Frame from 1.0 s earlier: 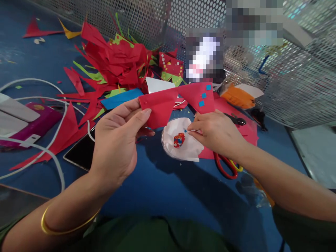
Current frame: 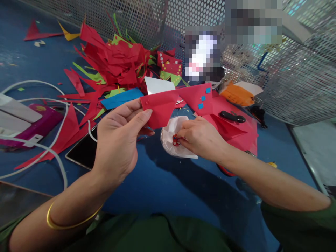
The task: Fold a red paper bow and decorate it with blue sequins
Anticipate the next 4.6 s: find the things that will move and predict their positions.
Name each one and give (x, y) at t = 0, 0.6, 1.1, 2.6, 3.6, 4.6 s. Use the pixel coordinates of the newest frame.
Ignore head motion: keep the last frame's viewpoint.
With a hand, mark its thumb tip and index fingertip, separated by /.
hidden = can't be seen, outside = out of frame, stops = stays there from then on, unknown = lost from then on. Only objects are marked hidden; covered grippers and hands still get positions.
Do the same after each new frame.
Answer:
red paper bow: (177, 97) (180, 102) (179, 101) (174, 98) (213, 154) (207, 156)
blue sequin: hidden hidden hidden (194, 151) (216, 146) (213, 148)
left hand: (153, 109)/(153, 100) (157, 111)/(157, 101) (156, 112)/(156, 101) (151, 108)/(148, 100) (204, 150)/(202, 128) (203, 151)/(202, 151)
right hand: (180, 137)/(181, 141) (181, 138)/(182, 140) (187, 134)/(183, 136) (195, 152)/(200, 148) (217, 148)/(221, 143) (219, 148)/(218, 147)

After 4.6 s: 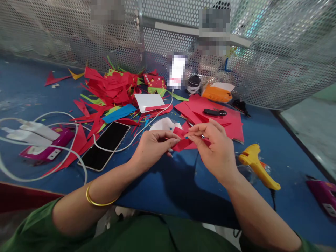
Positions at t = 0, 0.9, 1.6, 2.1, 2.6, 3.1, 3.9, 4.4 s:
red paper bow: (184, 142) (185, 142) (186, 143) (186, 145) (182, 147) (183, 147) (185, 148) (184, 152)
blue sequin: (186, 135) (181, 140) hidden hidden (180, 138) (179, 139) hidden hidden
right hand: (191, 134)/(190, 133) (191, 134)/(186, 135) (189, 138)/(190, 142) (189, 137)/(190, 141) (185, 137)/(185, 141) (184, 137)/(185, 141) (186, 137)/(186, 132) (184, 141)/(184, 134)

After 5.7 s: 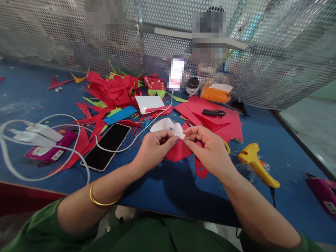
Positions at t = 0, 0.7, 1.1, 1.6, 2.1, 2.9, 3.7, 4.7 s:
red paper bow: (183, 150) (183, 148) (185, 146) (191, 139) (188, 136) stops
yellow hot glue gun: (257, 163) (257, 163) (257, 163) (257, 163) (253, 159) (253, 167) (199, 158) (198, 157)
blue sequin: hidden hidden (179, 137) (177, 129) (171, 123) (172, 124) (173, 125) (174, 126)
left hand: (179, 138)/(177, 146) (178, 134)/(176, 144) (178, 132)/(176, 145) (181, 135)/(177, 137) (174, 131)/(173, 131) (173, 133)/(175, 132) (175, 135)/(176, 134) (177, 136)/(177, 135)
right hand: (185, 140)/(184, 134) (185, 139)/(185, 134) (188, 136)/(187, 131) (209, 126)/(208, 117) (249, 163)/(255, 162) (216, 171)/(210, 155) (191, 163)/(191, 159) (190, 161)/(195, 162)

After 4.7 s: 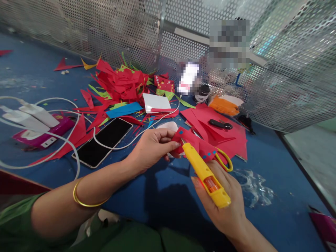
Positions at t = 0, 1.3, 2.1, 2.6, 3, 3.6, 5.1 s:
yellow hot glue gun: (205, 174) (206, 174) (205, 174) (206, 173) (207, 174) (206, 175) (291, 173)
blue sequin: (181, 132) (182, 132) (181, 132) (181, 133) (181, 133) (181, 132) (177, 127)
left hand: (183, 144)/(183, 142) (183, 144)/(183, 143) (183, 144)/(185, 134) (184, 145)/(185, 134) (183, 144)/(186, 134) (182, 144)/(186, 134) (184, 140)/(180, 132)
right hand: (195, 176)/(199, 177) (195, 175)/(200, 176) (195, 175)/(200, 177) (196, 176)/(202, 179) (196, 176)/(203, 180) (196, 176)/(200, 177) (271, 175)/(274, 177)

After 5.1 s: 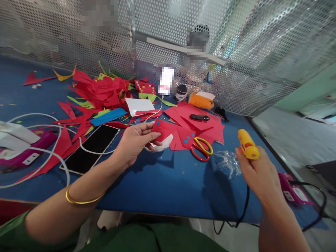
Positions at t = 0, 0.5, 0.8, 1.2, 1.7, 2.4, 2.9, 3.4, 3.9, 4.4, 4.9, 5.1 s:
red paper bow: (174, 133) (173, 133) (178, 140) (173, 143) (160, 115) (147, 105) (148, 106) (148, 107) (149, 107) (149, 107) (148, 107) (145, 105)
yellow hot glue gun: (248, 146) (231, 157) (236, 163) stops
blue sequin: (158, 124) (156, 123) (161, 130) (166, 137) (137, 108) (125, 104) (126, 106) (127, 106) (127, 106) (127, 106) (126, 106) (124, 105)
left hand: (164, 134)/(162, 128) (161, 133)/(160, 127) (165, 140)/(165, 136) (167, 147)/(169, 145) (146, 121)/(144, 119) (134, 114)/(133, 111) (135, 114)/(134, 112) (135, 115)/(135, 113) (136, 115)/(135, 113) (136, 115)/(135, 113) (135, 115)/(134, 113) (134, 113)/(132, 111)
right hand: (235, 150)/(239, 151) (228, 162)/(231, 158) (219, 149)/(218, 142) (172, 140)/(176, 141) (199, 119)/(196, 128) (161, 138)/(162, 141) (160, 138)/(161, 141) (155, 137)/(158, 140) (156, 138)/(159, 141) (160, 132)/(159, 135) (159, 129)/(158, 133) (159, 130)/(160, 132)

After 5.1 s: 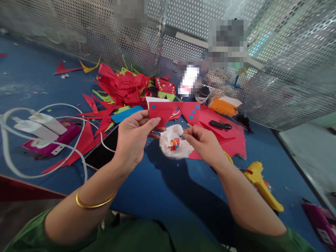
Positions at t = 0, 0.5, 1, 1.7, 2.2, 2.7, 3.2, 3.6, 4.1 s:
red paper bow: (176, 110) (176, 112) (205, 147) (212, 157) (207, 152) (207, 154) (206, 154) (208, 155) (207, 149)
blue sequin: (153, 107) (156, 108) (192, 134) (203, 146) (197, 144) (199, 148) (198, 147) (200, 149) (197, 140)
blue sequin: (182, 137) (196, 141) hidden hidden hidden hidden hidden hidden (197, 157)
left hand: (163, 117)/(160, 115) (165, 119)/(161, 115) (196, 147)/(193, 141) (200, 158)/(192, 146) (198, 157)/(197, 161) (199, 157)/(194, 164) (198, 159)/(194, 163) (201, 163)/(195, 166) (200, 155)/(195, 158)
right hand: (183, 136)/(183, 139) (195, 143)/(195, 142) (227, 150)/(224, 151) (212, 154)/(211, 157) (212, 150)/(209, 153) (201, 161)/(203, 172) (199, 166)/(196, 174) (200, 168)/(198, 177) (207, 158)/(207, 158)

